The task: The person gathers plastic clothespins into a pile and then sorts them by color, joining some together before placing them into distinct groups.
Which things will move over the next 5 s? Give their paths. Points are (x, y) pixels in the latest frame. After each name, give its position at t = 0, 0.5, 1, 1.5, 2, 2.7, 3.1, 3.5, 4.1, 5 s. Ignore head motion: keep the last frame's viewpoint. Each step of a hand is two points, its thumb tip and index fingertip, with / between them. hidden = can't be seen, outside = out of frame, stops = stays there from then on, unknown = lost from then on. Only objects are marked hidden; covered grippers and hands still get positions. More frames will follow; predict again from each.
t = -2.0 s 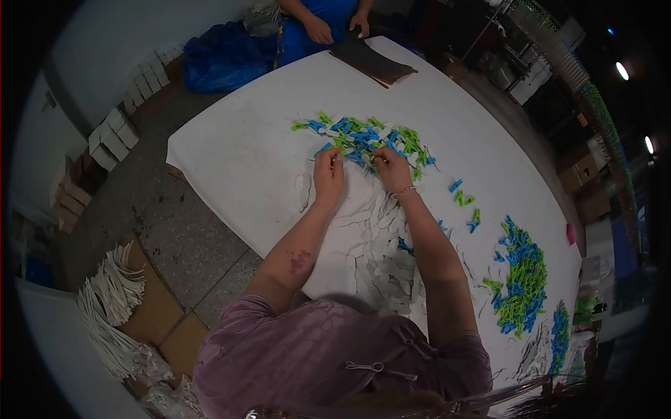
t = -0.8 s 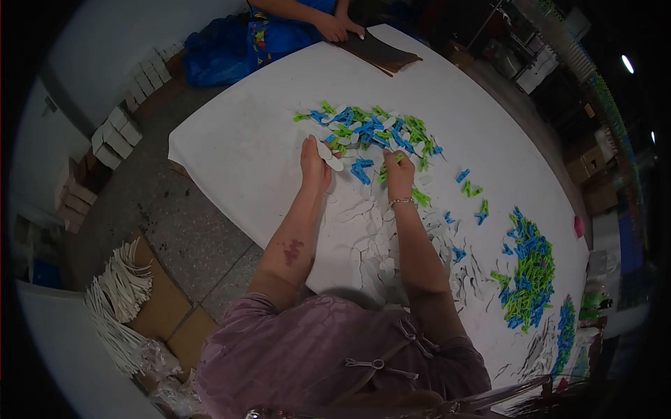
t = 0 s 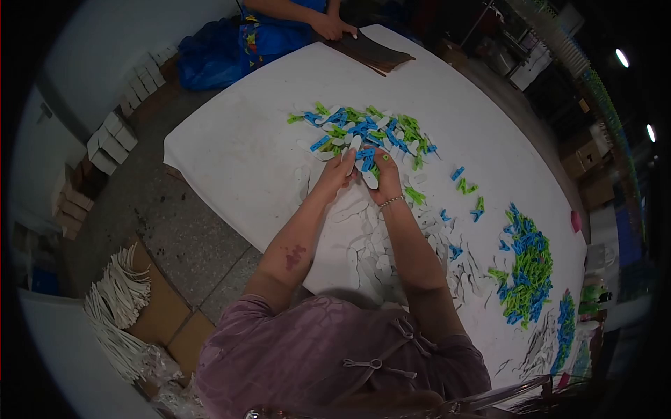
bunch of green and blue clothespins: (368, 160) (421, 155) (456, 163) hidden hidden hidden hidden hidden hidden hidden
bunch of white oval pieces: (353, 150) (340, 150) (302, 147) hidden hidden hidden hidden hidden hidden hidden
bunch of green and blue clothespins: hidden hidden hidden (357, 134) (369, 154) (354, 173) (357, 171) (440, 157) hidden hidden
bunch of green and blue clothespins: hidden hidden hidden hidden hidden hidden hidden hidden (335, 146) (353, 162)
left hand: (353, 148)/(355, 161) (349, 153)/(343, 166) (310, 141)/(314, 141) (311, 139)/(287, 130) (340, 144)/(333, 134) (352, 159)/(349, 165) (346, 150)/(343, 158) (289, 128)/(300, 134) (331, 164)/(322, 145) (343, 153)/(340, 152)
right hand: (373, 152)/(366, 147) (433, 145)/(428, 145) (449, 160)/(454, 155) (361, 145)/(354, 127) (370, 152)/(367, 146) (360, 160)/(355, 157) (353, 164)/(355, 167) (437, 146)/(440, 146) (332, 155)/(345, 142) (360, 148)/(358, 146)

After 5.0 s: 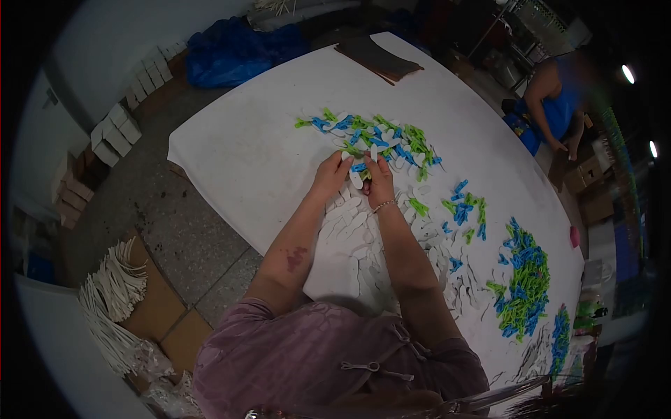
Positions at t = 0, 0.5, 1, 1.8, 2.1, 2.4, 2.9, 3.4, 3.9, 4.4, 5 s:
bunch of green and blue clothespins: (360, 171) (352, 176) (358, 171) (464, 167) (459, 184) hidden hidden hidden hidden hidden hidden
bunch of green and blue clothespins: hidden hidden hidden hidden hidden hidden (408, 145) (368, 142) (354, 171) (375, 165) (425, 161)
left hand: (350, 162)/(347, 160) (352, 161)/(347, 163) (312, 138)/(318, 144) (347, 163)/(338, 161) (351, 172)/(345, 163) (355, 175)/(354, 166) (366, 189)/(366, 184) (362, 170)/(358, 167) (344, 147)/(346, 147) (367, 166)/(359, 167) (337, 146)/(332, 146)
right hand: (367, 158)/(366, 156) (339, 176)/(352, 158) (364, 164)/(359, 155) (474, 157)/(469, 159) (449, 179)/(459, 176) (360, 160)/(369, 143) (401, 139)/(400, 136) (367, 141)/(368, 134) (359, 161)/(357, 161) (380, 154)/(378, 153) (432, 150)/(425, 148)

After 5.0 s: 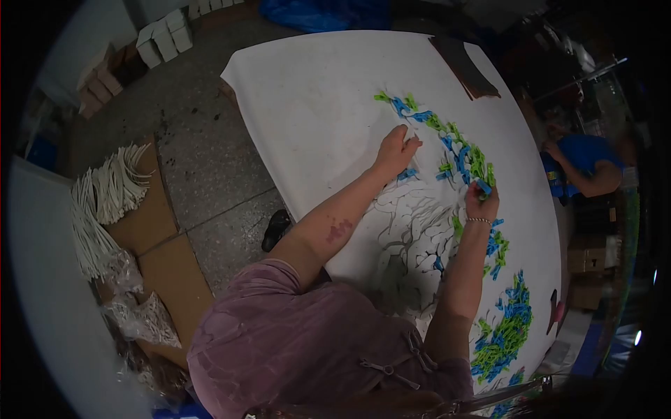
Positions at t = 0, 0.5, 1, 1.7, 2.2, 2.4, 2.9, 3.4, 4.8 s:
bunch of green and blue clothespins: (482, 189) (477, 203) (428, 183) (451, 196) (509, 217) hidden hidden hidden hidden
bunch of green and blue clothespins: hidden hidden hidden (399, 104) (399, 104) (399, 104) (399, 104) (392, 101) (414, 155)
left hand: (417, 139)/(410, 136) (418, 183)/(415, 167) (432, 154)/(435, 157) (420, 143)/(415, 147) (433, 160)/(427, 151) (440, 180)/(439, 173) (385, 116)/(398, 127) (381, 117)/(396, 125) (413, 140)/(421, 137)
right hand: (493, 182)/(487, 177) (492, 194)/(486, 187) (426, 169)/(423, 179) (454, 189)/(449, 182) (509, 209)/(509, 206) (511, 230)/(517, 227) (423, 150)/(434, 132) (379, 106)/(394, 89) (426, 134)/(415, 131)

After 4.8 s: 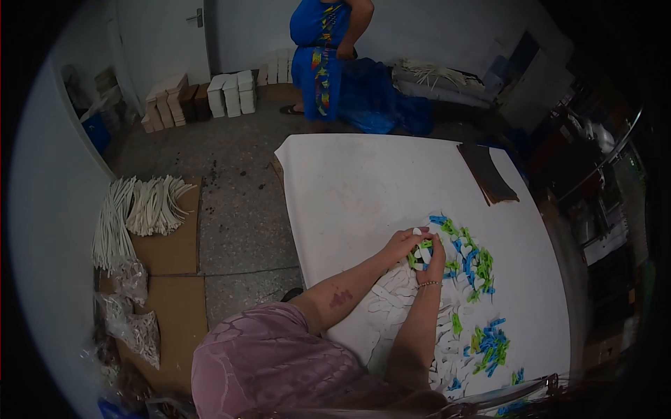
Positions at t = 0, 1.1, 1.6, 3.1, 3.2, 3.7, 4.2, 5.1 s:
bunch of green and blue clothespins: (420, 252) (428, 247) (431, 258) (532, 309) (518, 327) hidden hidden hidden
bunch of green and blue clothespins: hidden hidden hidden (454, 269) (454, 269) (456, 266) (429, 265) (428, 262)
left hand: (422, 239)/(430, 238) (425, 236)/(421, 241) (427, 252)/(430, 252) (433, 257)/(421, 265) (426, 265)/(414, 262) (424, 249)/(421, 245) (430, 241)/(430, 242) (406, 219)/(403, 226)
right hand: (434, 235)/(426, 233) (441, 237)/(433, 231) (451, 241)/(446, 237) (545, 302)/(542, 302) (530, 317)/(533, 321) (450, 267)/(459, 259) (435, 260)/(428, 259) (438, 258)/(434, 262)

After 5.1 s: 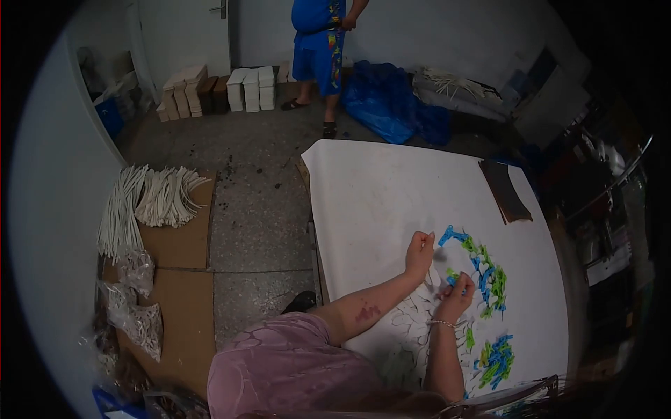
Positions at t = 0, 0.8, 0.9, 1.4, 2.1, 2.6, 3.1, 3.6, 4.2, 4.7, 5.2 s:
bunch of green and blue clothespins: (454, 280) (479, 312) (497, 322) hidden hidden hidden hidden hidden hidden hidden hidden
bunch of green clothespins: hidden hidden hidden hidden (470, 283) (468, 282) (457, 278) (455, 281) (471, 286) (470, 284) (456, 279)
left hand: (434, 236)/(430, 242) (461, 273)/(452, 273) (459, 266)/(451, 268) (451, 290)/(447, 286) (449, 291)/(449, 284) (451, 297)/(452, 290) (445, 274)/(446, 264) (441, 270)/(453, 262) (459, 275)/(459, 267) (452, 254)/(448, 265) (459, 265)/(449, 270)
right hand: (462, 276)/(458, 279) (486, 296)/(480, 301) (504, 310)/(499, 315) (497, 312)/(513, 304) (462, 292)/(471, 278) (471, 292)/(478, 276) (454, 286)/(463, 268) (453, 285)/(462, 276) (482, 273)/(475, 271) (482, 272)/(473, 270) (470, 259)/(465, 260)

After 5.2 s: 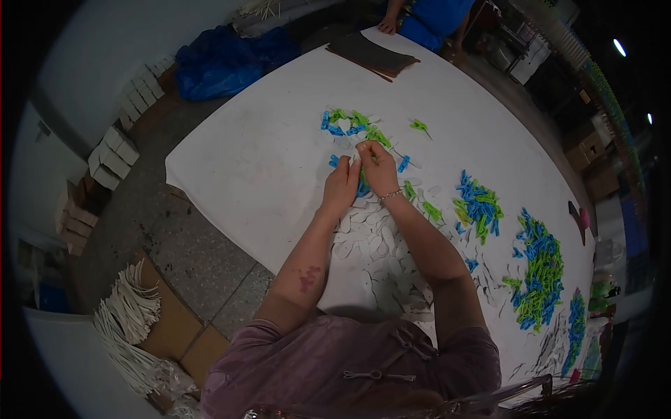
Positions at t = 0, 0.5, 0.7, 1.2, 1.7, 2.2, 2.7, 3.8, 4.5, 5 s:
bunch of green clothespins: (364, 174) (364, 168) (373, 166) (368, 195) (491, 188) hidden hidden hidden hidden hidden
bunch of green and blue clothespins: hidden hidden hidden hidden (431, 210) (434, 202) (406, 176) (375, 188) (371, 196) (366, 191)
blue clothespin: hidden hidden hidden (353, 184) (334, 162) (342, 166) (347, 164) (376, 173) hidden hidden
left hand: (353, 159)/(351, 170) (349, 157)/(348, 169) (346, 155)/(350, 167) (341, 153)/(347, 169) (350, 161)/(352, 176) (340, 159)/(336, 158) (349, 173)/(343, 163) (366, 172)/(360, 181) (346, 171)/(342, 163) (342, 156)/(340, 169)
right hand: (361, 146)/(358, 149) (363, 146)/(370, 164) (374, 144)/(374, 161) (363, 180)/(361, 187) (491, 180)/(494, 186) (434, 206)/(439, 199) (403, 182)/(414, 179) (369, 170)/(372, 166) (359, 182)/(371, 188) (361, 176)/(373, 184)

